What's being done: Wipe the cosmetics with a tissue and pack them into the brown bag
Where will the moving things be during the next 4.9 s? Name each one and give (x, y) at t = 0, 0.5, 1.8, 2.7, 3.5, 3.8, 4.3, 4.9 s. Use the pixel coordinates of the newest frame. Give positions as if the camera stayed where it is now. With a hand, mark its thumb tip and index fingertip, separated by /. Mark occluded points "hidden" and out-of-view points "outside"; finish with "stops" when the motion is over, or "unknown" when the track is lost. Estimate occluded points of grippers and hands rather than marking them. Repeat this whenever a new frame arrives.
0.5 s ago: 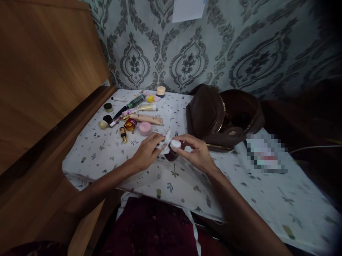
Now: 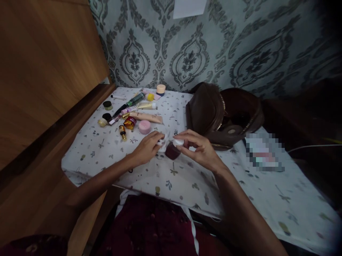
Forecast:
dark red bottle with white cap: (174, 149) (174, 149) (172, 156) (188, 161) (180, 150) (177, 144) (170, 152) (182, 148)
white tissue: (162, 143) (163, 149) (164, 151) (166, 160) (159, 149) (165, 149) (156, 143) (170, 150)
left hand: (162, 143)/(168, 141) (157, 149)/(167, 146) (156, 158)/(168, 154) (172, 158)/(173, 161) (168, 145)/(167, 148) (166, 140)/(167, 140) (163, 132)/(162, 135) (175, 135)/(177, 133)
right hand: (176, 146)/(171, 140) (175, 145)/(174, 141) (175, 148)/(175, 140) (200, 161)/(201, 153) (194, 155)/(197, 151) (183, 151)/(185, 148) (171, 160)/(172, 153) (184, 160)/(181, 150)

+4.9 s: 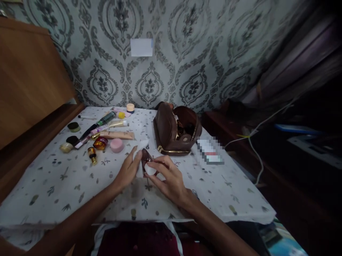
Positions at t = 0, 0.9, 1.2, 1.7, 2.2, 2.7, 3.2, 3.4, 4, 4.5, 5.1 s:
dark red bottle with white cap: (148, 162) (195, 118) (193, 122) (193, 124) (196, 126) hidden hidden hidden hidden hidden (191, 133)
white tissue: (139, 165) (185, 147) (175, 163) (182, 137) (171, 133) (171, 135) (175, 133) (176, 134) (175, 138) (174, 140) (177, 134)
left hand: (142, 150)/(145, 148) (182, 150)/(183, 138) (180, 154)/(185, 143) (177, 139)/(186, 134) (189, 127)/(197, 123) (189, 133)/(192, 129) (189, 130)/(195, 130) (191, 131)/(196, 131) (192, 135)/(194, 131) (191, 134)/(192, 131) (189, 122)/(192, 123)
right hand: (151, 172)/(146, 164) (198, 112)/(199, 111) (195, 119)/(194, 118) (193, 122)/(192, 122) (193, 127)/(196, 108) (189, 131)/(188, 116) (206, 130)/(205, 127) (198, 136)/(199, 130) (196, 138)/(199, 129) (194, 137)/(199, 129) (189, 134)/(197, 124)

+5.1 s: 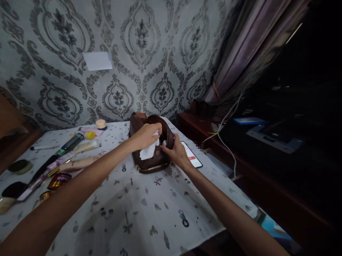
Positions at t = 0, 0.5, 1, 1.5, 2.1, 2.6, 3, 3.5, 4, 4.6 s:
white tissue: (149, 150) (144, 149) (142, 142) (140, 135) (146, 137) (150, 123) (118, 171) hidden hidden (69, 182)
left hand: (158, 135)/(161, 135) (151, 137)/(156, 139) (143, 151)/(152, 155) (150, 126)/(156, 129) (151, 136)/(152, 136) (148, 114)/(154, 112) (120, 154)/(124, 152) (113, 180)/(118, 175) (104, 179)/(105, 180) (61, 169)/(66, 170)
right hand: (162, 146)/(168, 133) (161, 147)/(164, 133) (163, 144)/(168, 134) (168, 146)/(172, 137) (168, 148)/(170, 139) (168, 148)/(170, 140) (171, 149)/(175, 140) (134, 180)/(127, 171) (103, 175)/(103, 170) (102, 178)/(102, 175)

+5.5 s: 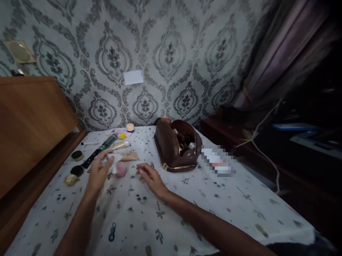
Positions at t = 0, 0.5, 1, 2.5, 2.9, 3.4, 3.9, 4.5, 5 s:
white tissue: (113, 165) (144, 164) (132, 167) (133, 173) (143, 175) (136, 170) (138, 173) (139, 182) (141, 181)
pink lip gloss tube: hidden hidden (141, 177) (140, 176) (143, 167) (143, 183) (144, 181) (152, 165) (153, 169)
left hand: (112, 156)/(113, 152) (145, 167)/(143, 155) (133, 162)/(133, 169) (136, 163)/(139, 162) (146, 172)/(143, 160) (137, 164)/(139, 171) (140, 165)/(141, 166) (143, 166)/(148, 174) (143, 167)/(143, 179)
right hand: (139, 169)/(136, 167) (146, 171)/(145, 171) (138, 181)/(137, 174) (140, 180)/(139, 176) (144, 172)/(145, 176) (139, 178)/(139, 178) (141, 176)/(140, 175) (146, 171)/(148, 165) (145, 170)/(145, 166)

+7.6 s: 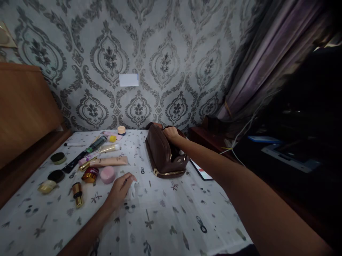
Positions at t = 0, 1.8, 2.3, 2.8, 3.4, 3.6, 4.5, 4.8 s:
white tissue: (131, 188) (133, 188) (133, 187) (131, 190) (128, 194) (128, 189) (86, 177) (96, 186)
left hand: (135, 176)/(136, 183) (135, 176)/(136, 182) (119, 180)/(125, 182) (136, 180)/(136, 174) (132, 178)/(136, 179) (131, 175)/(135, 175) (87, 164)/(90, 161) (96, 173)/(98, 165)

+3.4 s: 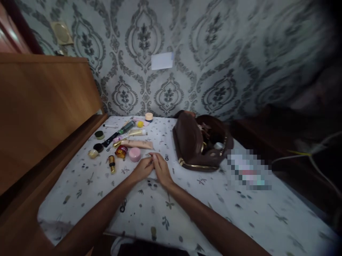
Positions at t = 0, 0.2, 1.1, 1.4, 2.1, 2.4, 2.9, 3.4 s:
white tissue: (153, 174) (153, 170) (120, 152) (126, 161) (123, 148) hidden hidden hidden
left hand: (157, 161)/(161, 164) (157, 158)/(160, 160) (120, 142)/(123, 140) (127, 151)/(129, 145) (124, 138)/(126, 135) (136, 124)/(139, 121) (145, 126)/(145, 121) (141, 124)/(141, 119)

